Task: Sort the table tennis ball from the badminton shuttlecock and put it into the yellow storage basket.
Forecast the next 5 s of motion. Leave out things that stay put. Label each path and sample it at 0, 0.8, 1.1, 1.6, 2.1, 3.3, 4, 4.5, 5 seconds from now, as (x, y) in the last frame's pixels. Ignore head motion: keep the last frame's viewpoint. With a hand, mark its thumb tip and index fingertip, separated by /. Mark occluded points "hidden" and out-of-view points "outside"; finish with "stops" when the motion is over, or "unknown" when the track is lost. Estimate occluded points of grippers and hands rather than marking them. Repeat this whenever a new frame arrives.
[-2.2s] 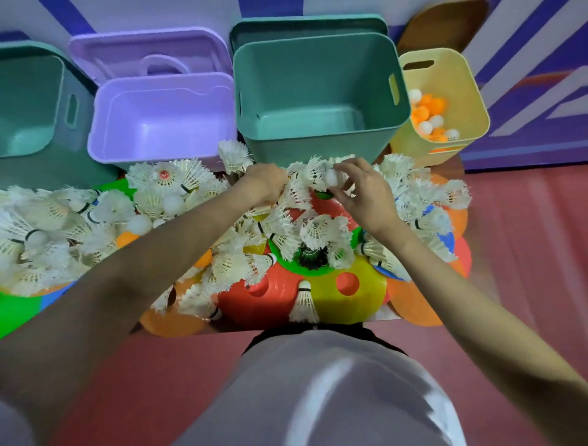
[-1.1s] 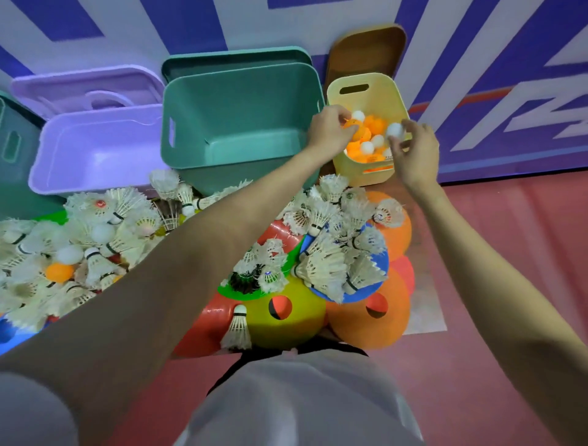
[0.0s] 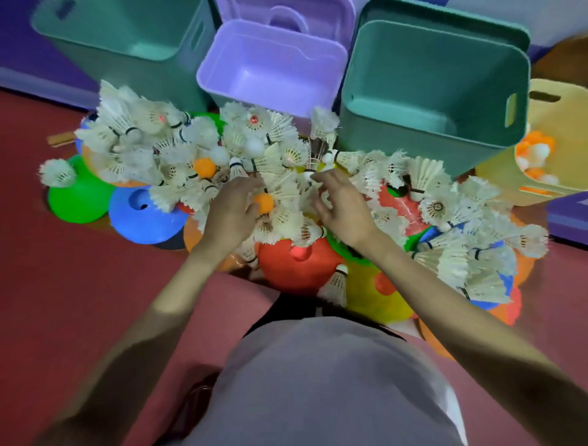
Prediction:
orange table tennis ball: (264, 203) (219, 172) (241, 171) (412, 169) (567, 135) hidden hidden hidden hidden
white table tennis ball: (254, 148) (255, 147) (275, 149) (473, 189) outside hidden hidden hidden hidden
orange table tennis ball: (204, 167) (204, 167) (204, 167) (204, 167) (204, 167) (208, 168) (213, 170) (189, 148) (179, 152)
white table tennis ball: (219, 156) (219, 156) (219, 156) (219, 156) (219, 156) hidden (218, 156) (207, 164) (213, 158)
left hand: (255, 202)/(261, 184) (221, 182)/(216, 162) (242, 180)/(239, 160) (411, 180)/(412, 156) (569, 144)/(568, 122) (209, 174)/(209, 158) (200, 173)/(201, 160) (180, 153)/(173, 137) (170, 157)/(165, 144)
right hand: (316, 195)/(313, 178) (253, 156)/(257, 132) (273, 158)/(280, 141) (465, 194)/(477, 186) outside (260, 187)/(263, 165) (224, 165)/(218, 145) (221, 172)/(214, 149) (216, 163)/(218, 148)

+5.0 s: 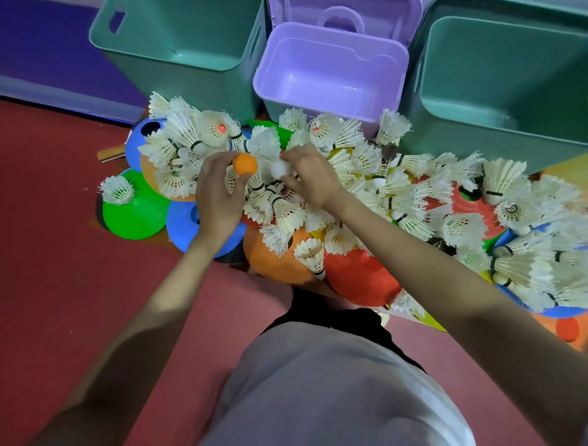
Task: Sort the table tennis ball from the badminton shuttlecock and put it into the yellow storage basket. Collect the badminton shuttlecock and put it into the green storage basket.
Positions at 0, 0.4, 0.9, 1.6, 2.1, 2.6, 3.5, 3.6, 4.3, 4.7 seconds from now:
orange table tennis ball: (244, 165) (367, 168) outside hidden hidden hidden hidden hidden hidden hidden
white table tennis ball: (279, 169) (434, 184) outside hidden hidden hidden hidden hidden hidden hidden
stack of white shuttlecocks: (407, 304) (407, 304) (407, 304) (407, 304) (407, 304) (407, 291) (428, 244) (432, 242) (474, 231) (472, 233)
left hand: (247, 172)/(240, 158) (372, 180)/(370, 157) outside outside (420, 254)/(431, 246) (402, 279)/(412, 271) (443, 269)/(425, 222) (444, 268)/(432, 217) (469, 255)/(461, 219) (476, 262)/(471, 232)
right hand: (284, 174)/(285, 159) (430, 197)/(442, 182) outside outside (445, 301)/(443, 275) (413, 305)/(413, 286) (471, 232)/(483, 215) (471, 226)/(477, 225) (534, 234)/(532, 242) (533, 232)/(514, 237)

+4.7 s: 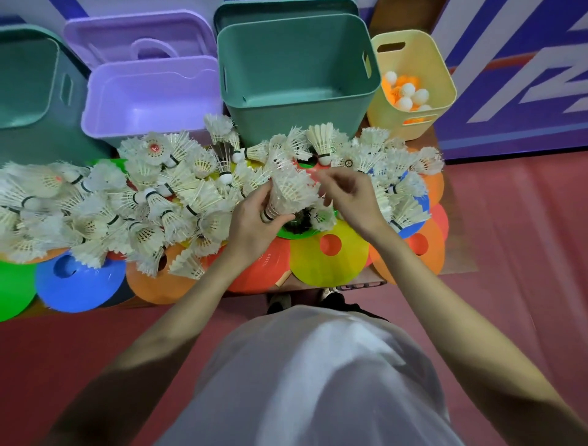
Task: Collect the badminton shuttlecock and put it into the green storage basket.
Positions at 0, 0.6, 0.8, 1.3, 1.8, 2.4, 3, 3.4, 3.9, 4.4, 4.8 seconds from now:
stack of white shuttlecocks: (290, 193) (263, 190) (261, 189) (271, 176) (267, 177) (271, 186) (274, 184) (284, 187) (269, 183) (271, 182) (279, 152)
black shuttlecock: (298, 222) (298, 222) (298, 222) (298, 222) (298, 222) (298, 222) (298, 222) (298, 222) (298, 222) (303, 208) (348, 107)
left hand: (295, 215)/(284, 192) (274, 207)/(257, 184) (273, 205)/(253, 184) (284, 195)/(263, 175) (283, 187)/(250, 167) (283, 206)/(257, 180) (283, 206)/(267, 185) (291, 212)/(274, 174) (276, 206)/(257, 180) (279, 205)/(256, 181) (287, 173)/(262, 146)
right hand: (320, 175)/(316, 185) (316, 195)/(325, 204) (322, 184)/(326, 191) (301, 154)/(301, 160) (314, 166)/(312, 161) (326, 204)/(322, 201) (322, 152)/(326, 164) (308, 176)/(321, 190) (311, 172)/(307, 182) (317, 198)/(321, 198) (366, 108)/(369, 114)

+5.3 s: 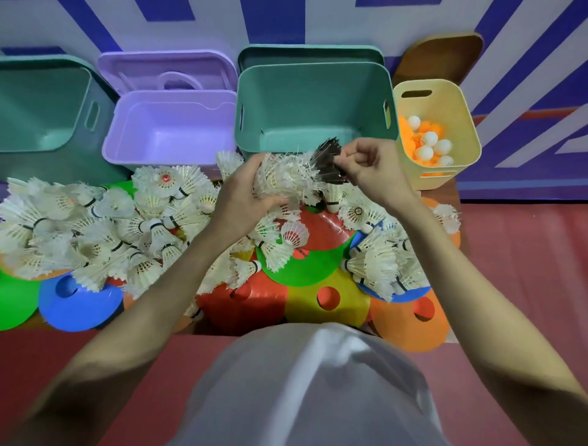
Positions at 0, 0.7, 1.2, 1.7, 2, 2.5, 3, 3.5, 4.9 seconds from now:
stack of white shuttlecocks: (288, 177) (302, 120) (295, 159) (291, 172) (292, 168) hidden hidden hidden hidden
black shuttlecock: (326, 162) (332, 113) (320, 155) (322, 165) (322, 160) hidden hidden hidden hidden
stack of white shuttlecocks: hidden hidden (305, 191) (305, 191) (305, 191) (305, 191) (308, 190) (324, 190) (299, 246)
left hand: (291, 197)/(271, 153) (299, 141)/(287, 114) (290, 168)/(289, 146) (293, 173)/(291, 163) (294, 160)/(289, 154) (292, 152)/(293, 145) (312, 207)/(298, 173) (330, 210)/(315, 174) (302, 268)/(285, 237)
right hand: (334, 158)/(338, 164) (340, 85)/(337, 110) (315, 158)/(331, 161) (314, 164)/(330, 169) (315, 153)/(326, 156) (331, 157)/(326, 155) (353, 189)/(344, 180) (369, 192)/(365, 188) (371, 250)/(368, 250)

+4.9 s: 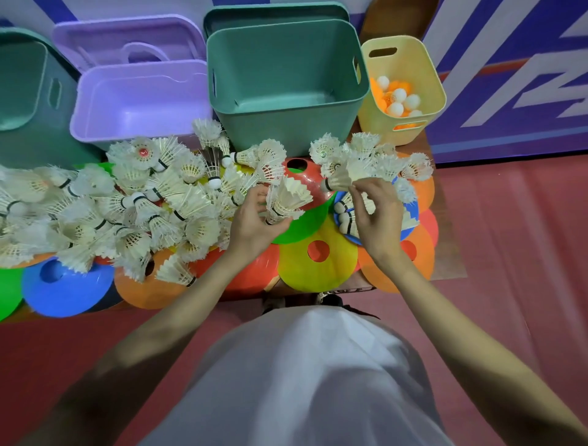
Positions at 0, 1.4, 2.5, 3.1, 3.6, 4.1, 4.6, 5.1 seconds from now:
stack of white shuttlecocks: (287, 200) (308, 199) (318, 204) (317, 193) (322, 191) (317, 184) (323, 83) (322, 73)
left hand: (292, 218)/(272, 190) (302, 223)/(292, 194) (309, 225)/(303, 197) (310, 218)/(303, 193) (312, 216)/(305, 191) (306, 211)/(296, 184) (306, 102)/(299, 67) (316, 94)/(311, 73)
right hand: (354, 190)/(352, 191) (368, 230)/(380, 217) (347, 202)/(350, 169) (372, 219)/(382, 195) (373, 212)/(377, 197) (364, 163)/(360, 153) (350, 91)/(355, 77) (340, 55)/(339, 48)

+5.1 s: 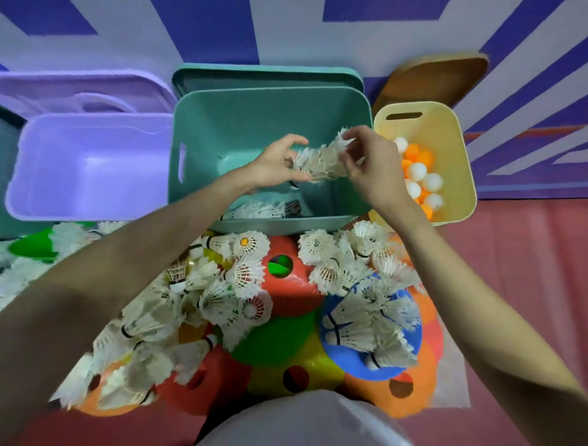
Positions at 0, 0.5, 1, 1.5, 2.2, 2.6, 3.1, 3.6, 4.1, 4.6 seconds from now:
stack of white shuttlecocks: (320, 162) (327, 192) (323, 204) (315, 209) (315, 207) hidden hidden hidden hidden hidden
stack of white shuttlecocks: (345, 313) (345, 313) (345, 313) (345, 313) (345, 313) (345, 313) (349, 310) (342, 309) (335, 331) (331, 324)
left hand: (311, 181)/(309, 148) (317, 204)/(322, 179) (310, 212)/(313, 193) (301, 215)/(306, 187) (283, 195)/(285, 196) (276, 201)/(283, 190) (345, 331)/(334, 312) (334, 328)/(325, 313) (324, 350)/(319, 323) (331, 355)/(325, 320)
right hand: (344, 151)/(344, 137) (345, 167)/(337, 155) (338, 171)/(333, 166) (330, 184)/(326, 178) (321, 189)/(322, 184) (374, 243)/(365, 231) (402, 350)/(411, 334) (423, 372)/(420, 365) (365, 355)/(365, 348) (401, 352)/(397, 335)

